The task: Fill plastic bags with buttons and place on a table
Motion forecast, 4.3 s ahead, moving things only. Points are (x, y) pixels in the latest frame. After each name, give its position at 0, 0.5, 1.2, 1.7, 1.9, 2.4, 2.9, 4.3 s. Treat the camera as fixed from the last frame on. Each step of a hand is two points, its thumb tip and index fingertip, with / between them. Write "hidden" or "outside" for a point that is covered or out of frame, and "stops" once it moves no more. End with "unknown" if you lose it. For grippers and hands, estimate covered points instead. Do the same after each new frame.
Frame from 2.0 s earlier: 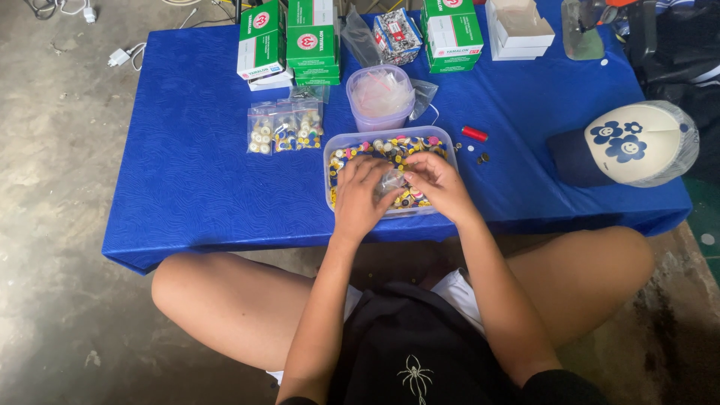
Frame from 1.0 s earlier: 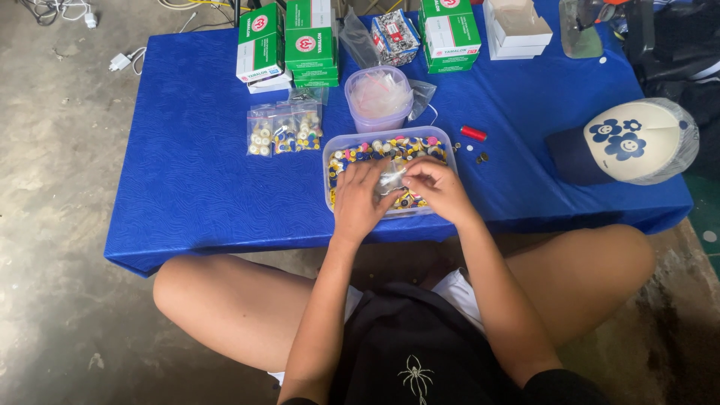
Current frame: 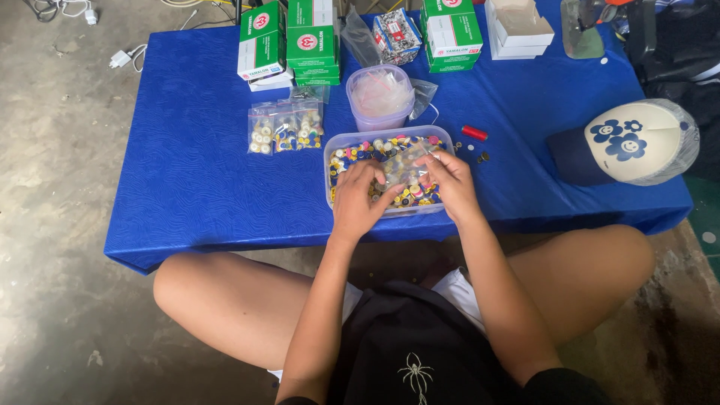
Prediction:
small clear zip bag: (405, 163) (394, 169) (392, 165) (391, 166) (391, 166) (394, 161) (387, 177) (373, 164)
left hand: (403, 190)/(379, 186) (373, 173)/(365, 168) (368, 172)/(363, 160) (365, 171)/(363, 160) (366, 171)/(364, 161) (377, 173)/(362, 144) (400, 194)/(397, 157) (384, 172)/(366, 151)
right hand: (427, 156)/(417, 158) (414, 167)/(412, 167) (411, 167)/(411, 168) (409, 169)/(408, 171) (410, 170)/(409, 172) (411, 166)/(409, 169) (394, 186)/(390, 180) (387, 184)/(400, 152)

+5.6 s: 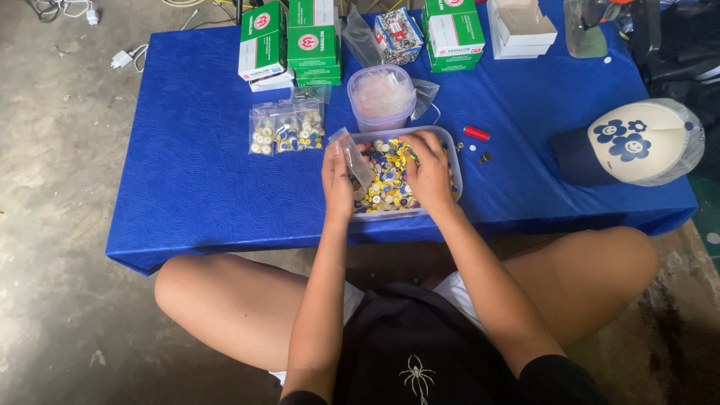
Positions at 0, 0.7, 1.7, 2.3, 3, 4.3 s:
small clear zip bag: (351, 158) (378, 160) (391, 168) (372, 162) (391, 157) (401, 180)
left hand: (335, 146)/(349, 135) (389, 164)/(377, 147) (406, 177)/(388, 155) (370, 158)/(374, 142) (392, 170)/(393, 164) (391, 180)/(396, 164)
right hand: (413, 155)/(400, 137) (420, 144)/(412, 139) (404, 132)/(394, 129) (392, 177)/(397, 149) (389, 180)/(394, 158) (399, 167)/(395, 174)

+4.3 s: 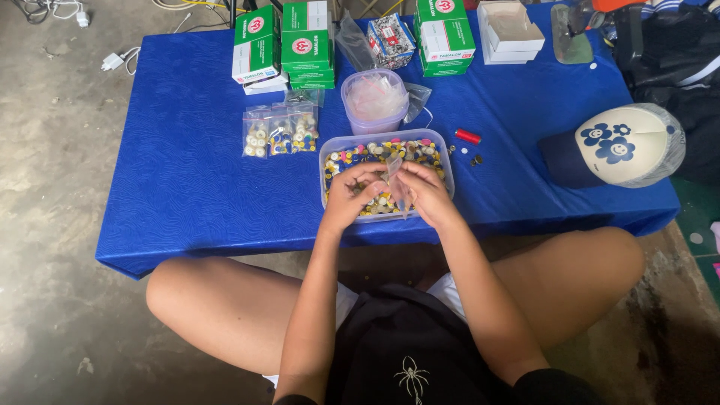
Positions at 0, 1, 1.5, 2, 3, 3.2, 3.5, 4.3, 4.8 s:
small clear zip bag: (396, 182) (376, 173) (388, 182) (387, 187) (381, 185) (378, 186) (377, 188) (385, 184) (385, 182)
left hand: (386, 182)/(390, 166) (388, 181)/(379, 161) (399, 195)/(396, 173) (396, 187)/(402, 177) (386, 178)/(398, 178) (380, 169)/(395, 176) (383, 167)/(397, 166) (389, 181)/(398, 179) (390, 180)/(399, 169)
right hand: (394, 169)/(390, 176) (389, 183)/(389, 157) (393, 186)/(393, 185) (397, 183)/(394, 184) (393, 186)/(383, 177) (389, 188)/(382, 175) (387, 188)/(381, 183) (389, 188)/(388, 189) (390, 187)/(389, 187)

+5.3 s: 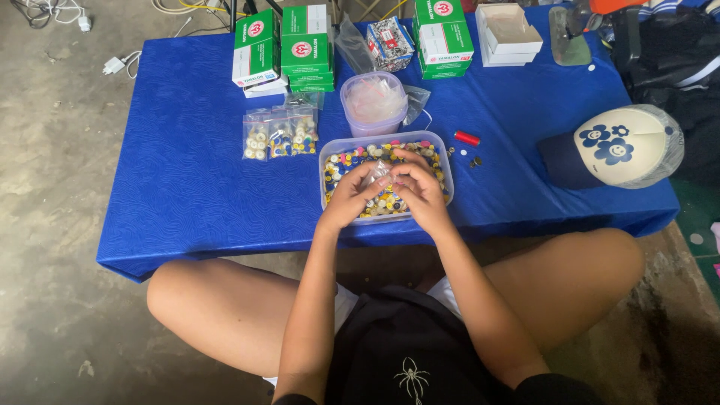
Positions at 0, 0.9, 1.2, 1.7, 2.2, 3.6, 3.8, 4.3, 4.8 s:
small clear zip bag: (379, 175) (367, 164) (360, 164) (350, 159) (352, 158) (368, 165) (375, 169) stops
handful of colorful buttons: hidden hidden hidden hidden hidden (409, 160) (407, 142) (384, 148) (385, 155)
left hand: (389, 179)/(392, 166) (366, 162)/(367, 145) (373, 168)/(359, 142) (359, 162)/(345, 140) (365, 163)/(347, 140) (385, 173)/(368, 154) (391, 179)/(373, 157) stops
right hand: (394, 185)/(392, 177) (396, 177)/(398, 156) (398, 171)/(404, 152) (373, 183)/(377, 157) (389, 163)/(384, 154) (413, 142)/(408, 138) (410, 128)/(403, 122) (391, 127)/(379, 124) (391, 129)/(371, 128)

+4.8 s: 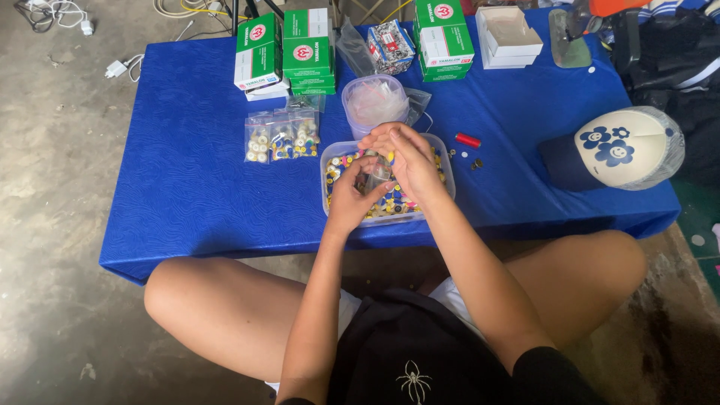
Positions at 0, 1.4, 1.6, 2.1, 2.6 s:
small clear zip bag: (378, 171) (394, 154) (388, 152) (392, 161) (386, 163)
handful of colorful buttons: (387, 156) (390, 176) (386, 172) stops
left hand: (395, 184)/(378, 159) (391, 177)/(384, 174) (386, 174)/(382, 173) (392, 178)/(385, 172) (390, 180)/(380, 181)
right hand: (393, 130)/(373, 129) (393, 171)/(396, 161) (391, 174)/(392, 161) (391, 177)/(391, 174) (390, 181)/(390, 170)

